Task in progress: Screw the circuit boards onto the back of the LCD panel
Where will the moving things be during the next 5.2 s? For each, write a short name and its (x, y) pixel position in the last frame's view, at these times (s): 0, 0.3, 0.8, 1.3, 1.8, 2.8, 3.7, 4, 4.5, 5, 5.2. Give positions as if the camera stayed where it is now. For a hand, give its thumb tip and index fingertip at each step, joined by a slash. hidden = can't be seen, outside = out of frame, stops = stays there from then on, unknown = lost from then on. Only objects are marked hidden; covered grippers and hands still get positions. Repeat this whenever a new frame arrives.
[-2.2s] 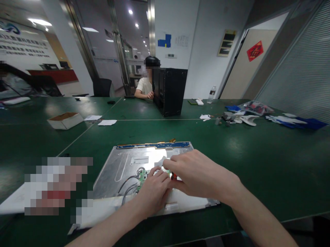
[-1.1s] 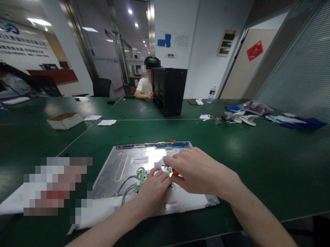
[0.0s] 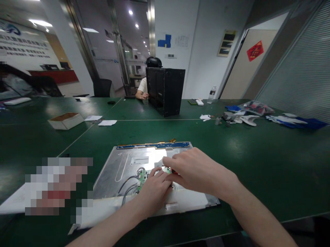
left hand: (172, 185)/(175, 183) (171, 185)/(175, 184) (171, 187)/(174, 184) (171, 187)/(175, 184) (169, 189)/(171, 187) (168, 192)/(168, 190) (168, 191)/(169, 191) (168, 191)/(171, 189) stops
right hand: (170, 174)/(170, 170) (171, 174)/(171, 171) (172, 177)/(171, 172) (174, 178)/(170, 177) (174, 180)/(172, 176) (172, 175)/(167, 169) (171, 171)/(170, 159) stops

